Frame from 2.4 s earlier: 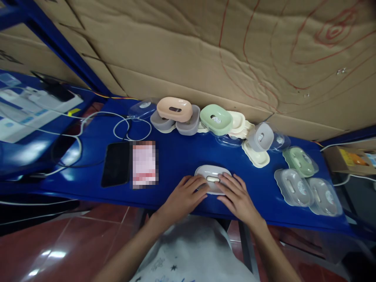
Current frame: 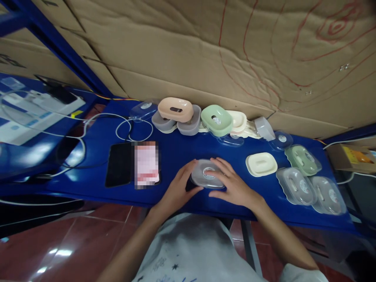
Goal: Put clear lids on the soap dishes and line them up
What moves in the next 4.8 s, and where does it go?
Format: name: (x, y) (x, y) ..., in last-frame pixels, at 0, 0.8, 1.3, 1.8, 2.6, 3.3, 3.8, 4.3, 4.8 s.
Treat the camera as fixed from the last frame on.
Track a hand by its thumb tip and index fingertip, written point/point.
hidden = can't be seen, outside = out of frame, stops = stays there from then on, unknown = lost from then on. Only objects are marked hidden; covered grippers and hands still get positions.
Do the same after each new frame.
gray soap dish: (207, 175) (351, 183) (326, 161) stops
clear lid with sticker: (207, 172) (352, 180) (326, 160) stops
green soap dish: (217, 120) (217, 120) (217, 120) (217, 120) (217, 127) (224, 149) (213, 149) (215, 147) (192, 143)
cream soap dish base: (261, 164) (261, 164) (261, 164) (261, 164) (261, 164) (261, 164) (257, 164) (242, 164) (244, 160)
left hand: (200, 186)/(198, 161) (202, 188)/(207, 176) (201, 185)/(206, 177) (201, 185)/(206, 178) (212, 145)/(214, 140) (218, 159)/(226, 150) (217, 161)/(214, 152) (219, 158)/(215, 150) (220, 160)/(220, 154)
right hand: (212, 190)/(204, 173) (337, 185)/(365, 177) (320, 155)/(331, 161) (325, 140)/(328, 145) (222, 160)/(223, 143) (237, 147)/(229, 155) (253, 150)/(255, 156) (248, 155)/(244, 148) (252, 139)/(265, 125)

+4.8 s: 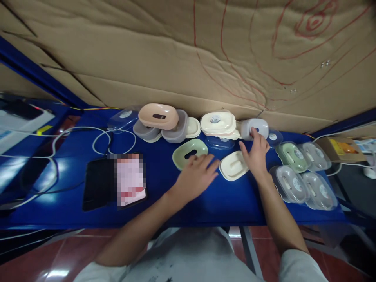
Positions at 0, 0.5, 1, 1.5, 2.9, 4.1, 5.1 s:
cream soap dish base: (234, 165) (217, 167) (217, 166) (219, 171) hidden hidden hidden
gray soap dish: (254, 129) (244, 148) (233, 153) (231, 153) (220, 161) (214, 160) (216, 158)
left hand: (210, 167)/(210, 161) (209, 175)/(210, 163) (207, 176)/(215, 147) (214, 172)/(223, 161) (207, 178)/(213, 162) (210, 174)/(208, 167) (209, 170)/(212, 163)
right hand: (242, 141)/(254, 126) (235, 160)/(236, 148) (226, 174)/(223, 159) (229, 165)/(227, 163) (221, 174)/(209, 168) (222, 150)/(219, 135) (233, 152)/(226, 148)

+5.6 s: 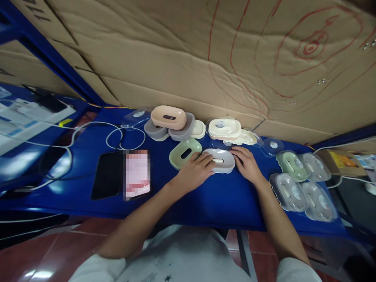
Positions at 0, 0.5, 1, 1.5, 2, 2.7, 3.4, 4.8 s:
gray soap dish: (220, 161) (218, 164) (218, 163) (217, 163) (215, 162) (219, 160) (219, 159) (256, 162)
clear lid with sticker: (222, 125) (221, 126) (218, 160) (218, 160) (216, 160) (221, 159) (220, 157) (257, 161)
left hand: (212, 173)/(214, 166) (214, 175)/(212, 169) (212, 174)/(220, 156) (211, 174)/(222, 158) (210, 173)/(219, 157) (212, 170)/(219, 157) (206, 166)/(217, 156) (202, 164)/(204, 156)
right hand: (234, 158)/(228, 153) (224, 135)/(226, 122) (237, 172)/(239, 159) (227, 174)/(220, 162) (221, 176)/(219, 158) (224, 176)/(220, 162) (224, 173)/(220, 160) (262, 174)/(260, 162)

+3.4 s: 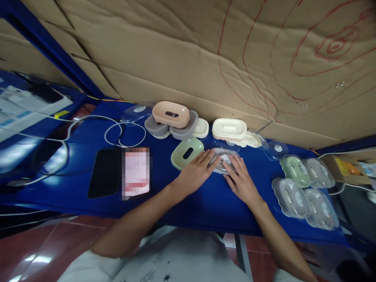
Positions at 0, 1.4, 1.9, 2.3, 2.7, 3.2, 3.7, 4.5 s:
green soap dish: (187, 153) (190, 153) (215, 161) (215, 162) (215, 162) (219, 157) (220, 155) (215, 165)
gray soap dish: (224, 162) (261, 167) (267, 168) stops
clear lid with sticker: (224, 160) (262, 166) (268, 167) stops
cream soap dish base: (229, 128) (229, 128) (229, 128) (229, 128) (231, 130) (241, 139) (225, 171) (215, 178)
left hand: (208, 167)/(220, 158) (204, 166)/(206, 157) (214, 175)/(218, 166) (211, 174)/(214, 169) (210, 174)/(212, 169) (215, 167)/(217, 162) (215, 165)/(217, 163) (209, 179)/(212, 173)
right hand: (226, 176)/(224, 163) (265, 179)/(265, 166) (221, 174)/(218, 165) (223, 174)/(219, 166) (234, 144)/(232, 137) (242, 155)/(240, 148) (228, 181)/(224, 176) (221, 181)/(214, 170)

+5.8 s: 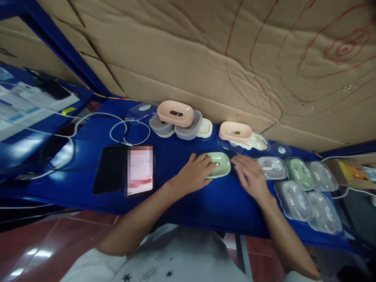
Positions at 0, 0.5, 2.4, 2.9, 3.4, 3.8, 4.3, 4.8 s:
clear lid with sticker: (260, 142) (259, 140) hidden (254, 140) (234, 149) (217, 160) (214, 161) (215, 167)
left hand: (209, 179)/(213, 169) (210, 173)/(213, 168) (209, 173)/(213, 169) (209, 173)/(214, 169) (209, 173)/(214, 161) (210, 174)/(214, 145) (204, 172)/(217, 150) (206, 179)/(219, 155)
right hand: (237, 169)/(229, 160) (251, 145)/(253, 130) unknown

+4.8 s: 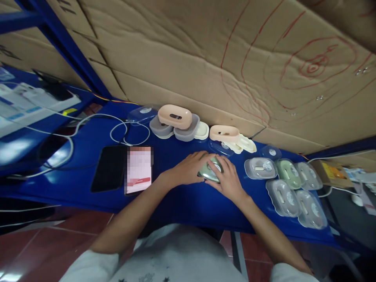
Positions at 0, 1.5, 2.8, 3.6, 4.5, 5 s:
green soap dish: (211, 169) (302, 160) hidden (301, 172) stops
clear lid with sticker: (211, 167) (303, 158) hidden (302, 169) stops
peach soap dish: (224, 133) (224, 133) (224, 133) (226, 137) (200, 156) (200, 160)
cream soap dish base: (235, 146) (235, 146) (235, 146) (241, 149) (203, 175) (220, 177)
cream soap dish base: (246, 143) (246, 143) (246, 143) (249, 146) (235, 143) (235, 143)
clear lid with sticker: (271, 153) (271, 153) hidden hidden (259, 151) (259, 151)
left hand: (203, 178)/(216, 155) (211, 177)/(217, 166) (212, 174)/(220, 162) (219, 143)/(221, 142) (193, 170)/(195, 167) (188, 179)/(197, 174)
right hand: (207, 181)/(207, 162) (290, 163)/(312, 152) unknown

